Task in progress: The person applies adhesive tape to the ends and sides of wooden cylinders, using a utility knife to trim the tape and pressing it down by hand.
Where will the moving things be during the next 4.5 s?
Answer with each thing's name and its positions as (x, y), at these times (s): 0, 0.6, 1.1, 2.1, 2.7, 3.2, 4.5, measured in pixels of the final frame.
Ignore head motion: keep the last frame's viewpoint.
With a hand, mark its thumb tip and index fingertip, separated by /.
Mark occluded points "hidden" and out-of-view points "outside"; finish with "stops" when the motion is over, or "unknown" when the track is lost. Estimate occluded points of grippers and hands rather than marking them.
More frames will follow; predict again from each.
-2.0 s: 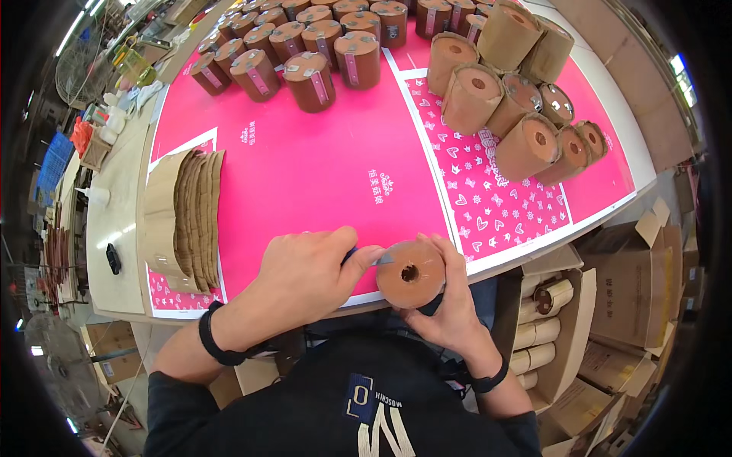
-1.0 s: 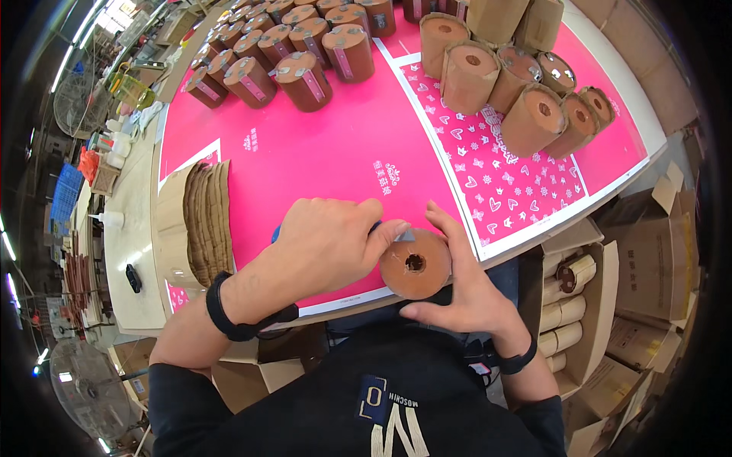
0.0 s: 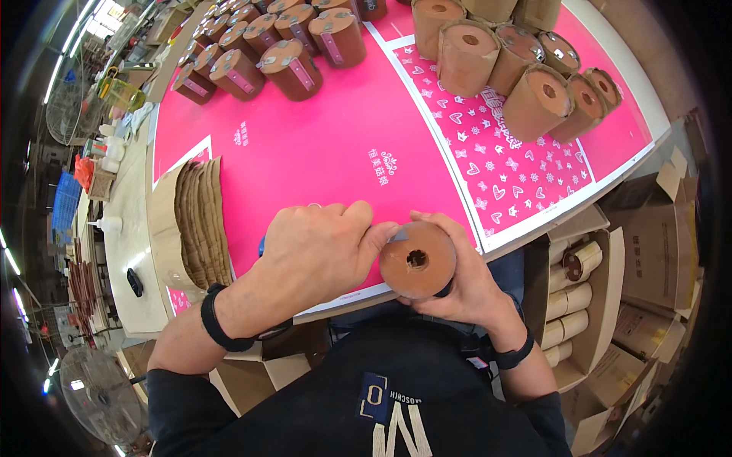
blue utility knife: (368, 234) (370, 241) (370, 240) (372, 232) (373, 237) (362, 227) (345, 251)
left hand: (389, 228)/(346, 236) (390, 237)/(346, 242) (391, 235)/(345, 239) (390, 229)/(347, 237) (392, 234)/(347, 235) (388, 238)/(347, 238) (362, 250)/(330, 259)
right hand: (406, 299)/(426, 215) (409, 306)/(422, 214) (409, 304)/(419, 217) (410, 303)/(419, 217) (415, 302)/(416, 215) (416, 308)/(411, 217) (407, 305)/(417, 219)

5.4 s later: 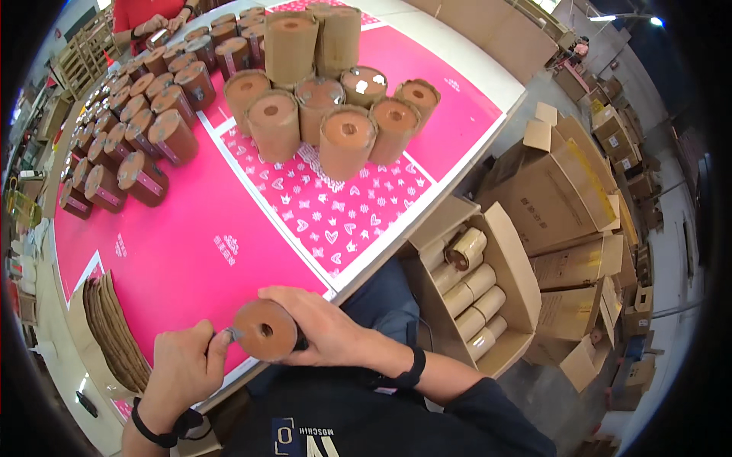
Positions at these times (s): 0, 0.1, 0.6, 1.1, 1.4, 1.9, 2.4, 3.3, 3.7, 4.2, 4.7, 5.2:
brown wooden cylinder: (267, 329) (266, 326) (264, 323) (277, 317) (283, 319) (279, 315) (283, 318) (281, 325) (282, 326) (277, 326) stops
blue utility knife: (215, 338) (214, 335) (211, 329) (219, 327) (221, 328) (250, 363) (204, 330) (219, 330) (220, 340) (211, 320) (204, 305) (223, 333)
left hand: (223, 337)/(204, 351) (222, 334)/(203, 349) (219, 328)/(204, 344) (230, 323)/(211, 342) (230, 322)/(213, 342) (255, 357)/(234, 369) (215, 329)/(208, 334) (230, 324)/(209, 337) (229, 336)/(210, 339) (240, 328)/(212, 312) (220, 301)/(208, 310) (238, 324)/(209, 341)
right hand: (275, 359)/(262, 289) (274, 358)/(263, 287) (427, 425)/(414, 365) (291, 357)/(265, 274) (290, 354)/(270, 281) (280, 354)/(265, 286) (285, 352)/(278, 275) (289, 358)/(270, 289) (291, 362)/(269, 294) (282, 367)/(267, 288) (283, 358)/(267, 291) (282, 364)/(260, 294)

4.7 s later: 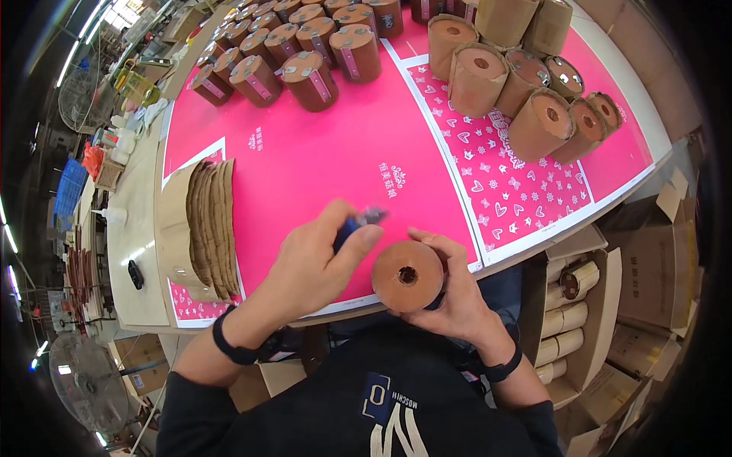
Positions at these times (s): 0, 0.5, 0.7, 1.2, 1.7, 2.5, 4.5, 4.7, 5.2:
brown wooden cylinder: (408, 276) (405, 277) (405, 279) (404, 276) (404, 273) (411, 276) (282, 113) (286, 89) (249, 79)
blue utility knife: (350, 228) (354, 263) (358, 271) (347, 259) (354, 275) (354, 246) (348, 253) stops
left hand: (377, 231)/(351, 235) (378, 261)/(335, 267) (379, 268)/(335, 270) (370, 259)/(332, 267) (377, 278)/(335, 284) (374, 247)/(341, 248) (304, 121)/(269, 113) (307, 95)/(269, 91) (306, 105)/(258, 82)
right hand: (397, 312)/(422, 239) (394, 317)/(413, 238) (393, 318)/(412, 239) (384, 310)/(415, 237) (380, 308)/(414, 236) (411, 313)/(423, 234) (469, 212)/(482, 184) (493, 146)/(510, 115) (498, 17)/(514, 2)

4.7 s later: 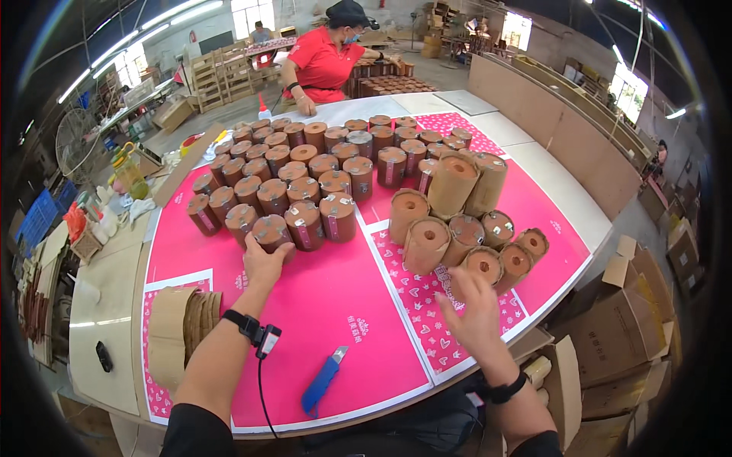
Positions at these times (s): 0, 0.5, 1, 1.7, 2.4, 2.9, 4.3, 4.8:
brown wooden cylinder: (273, 236) (244, 222) stops
blue utility knife: (324, 380) (324, 380) (324, 380) (404, 381) (378, 385) (373, 388) (425, 385) (404, 377)
brown wooden cylinder: (456, 174) (456, 173) (297, 358) (327, 380) (328, 384) (331, 385) (365, 378) (377, 381)
kraft paper wrapper: (452, 187) (454, 187) (304, 356) (329, 379) (325, 384) (326, 385) (324, 377) (307, 392)
left hand: (290, 246)/(258, 233) (293, 260)/(254, 229) (293, 351)/(298, 314) (339, 358)/(331, 334) (326, 355)/(327, 359) (328, 354)/(327, 361) (304, 330)/(316, 339) (281, 386)/(272, 349)
right hand: (440, 297)/(453, 272) (450, 186)/(464, 169) (341, 362)/(339, 331) (415, 388)/(409, 360) (387, 384)/(375, 369) (383, 391)/(371, 375) (420, 406)/(409, 382) (379, 407)/(411, 353)

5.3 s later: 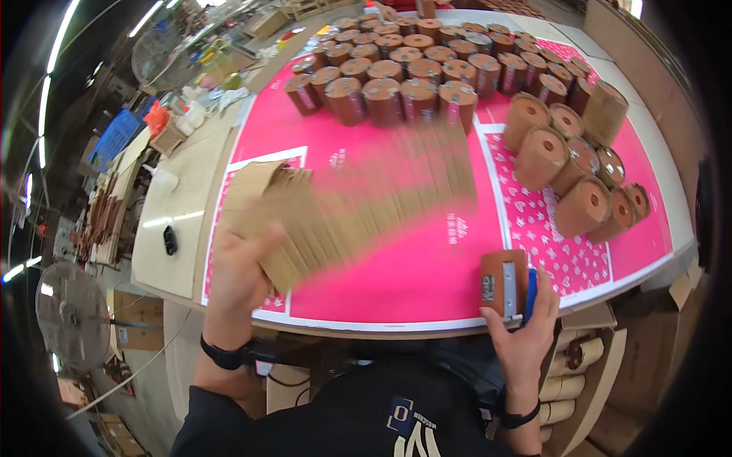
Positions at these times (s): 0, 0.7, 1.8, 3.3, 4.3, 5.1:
blue utility knife: (531, 294) (551, 292) (544, 267) (644, 112) (525, 313) (490, 325)
brown wooden cylinder: (503, 284) (518, 283) (421, 170) (431, 170) (421, 161) (421, 161)
kraft paper wrapper: (360, 206) (243, 209) stops
brown wooden cylinder: hidden hidden (611, 108) (617, 120) (456, 290) (429, 281)
kraft paper wrapper: (604, 113) (604, 113) (604, 113) (613, 120) (453, 310) (430, 285)
left hand: (268, 225)/(269, 198) (364, 277)/(373, 240) (427, 197)/(397, 168) (435, 200)/(409, 170) (454, 325)/(447, 257) (431, 290)/(408, 251)
right hand: (495, 312)/(549, 270) (517, 302)/(563, 277) (541, 274)/(543, 266) (625, 119)/(639, 117) (499, 318)/(524, 295) (475, 335)/(482, 313)

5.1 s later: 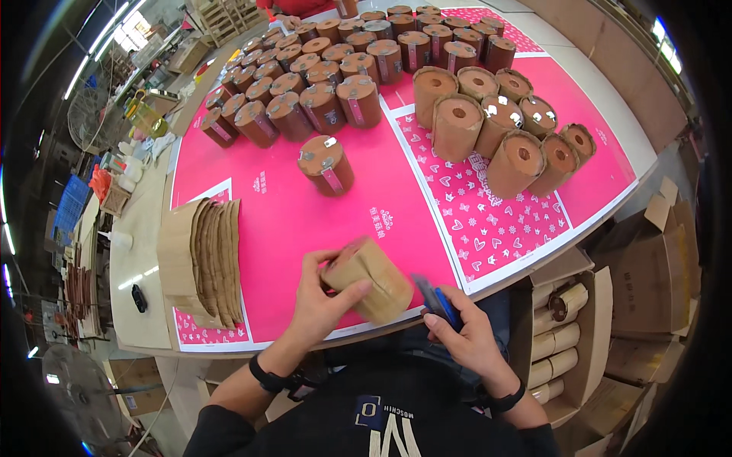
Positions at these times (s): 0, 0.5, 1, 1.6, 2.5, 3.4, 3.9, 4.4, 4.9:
blue utility knife: (440, 305) (429, 279) (397, 295) (401, 299) (400, 302) (499, 315) (479, 249) (517, 228) (515, 290)
brown wooden cylinder: (366, 279) (387, 292) (365, 291) (358, 297) (361, 297) (468, 256) (498, 213) (504, 222) (472, 265)
kraft paper wrapper: (369, 282) (394, 265) (367, 291) (361, 296) (366, 295) (437, 278) (179, 242) (201, 254) (183, 256)
left hand: (368, 288)/(338, 255) (408, 330)/(361, 244) (352, 293)/(336, 276) (360, 261)/(362, 257) (362, 254)/(360, 261) (402, 280)/(400, 266) (168, 236)/(166, 237) (210, 269)/(185, 238) (358, 333)/(322, 230)
right hand: (426, 320)/(430, 296) (415, 289)/(417, 275) (391, 306)/(392, 276) (406, 301)/(404, 286) (400, 308)/(398, 287) (477, 292)/(496, 261) (463, 252)/(480, 223) (497, 239)/(525, 196) (503, 294)/(494, 240)

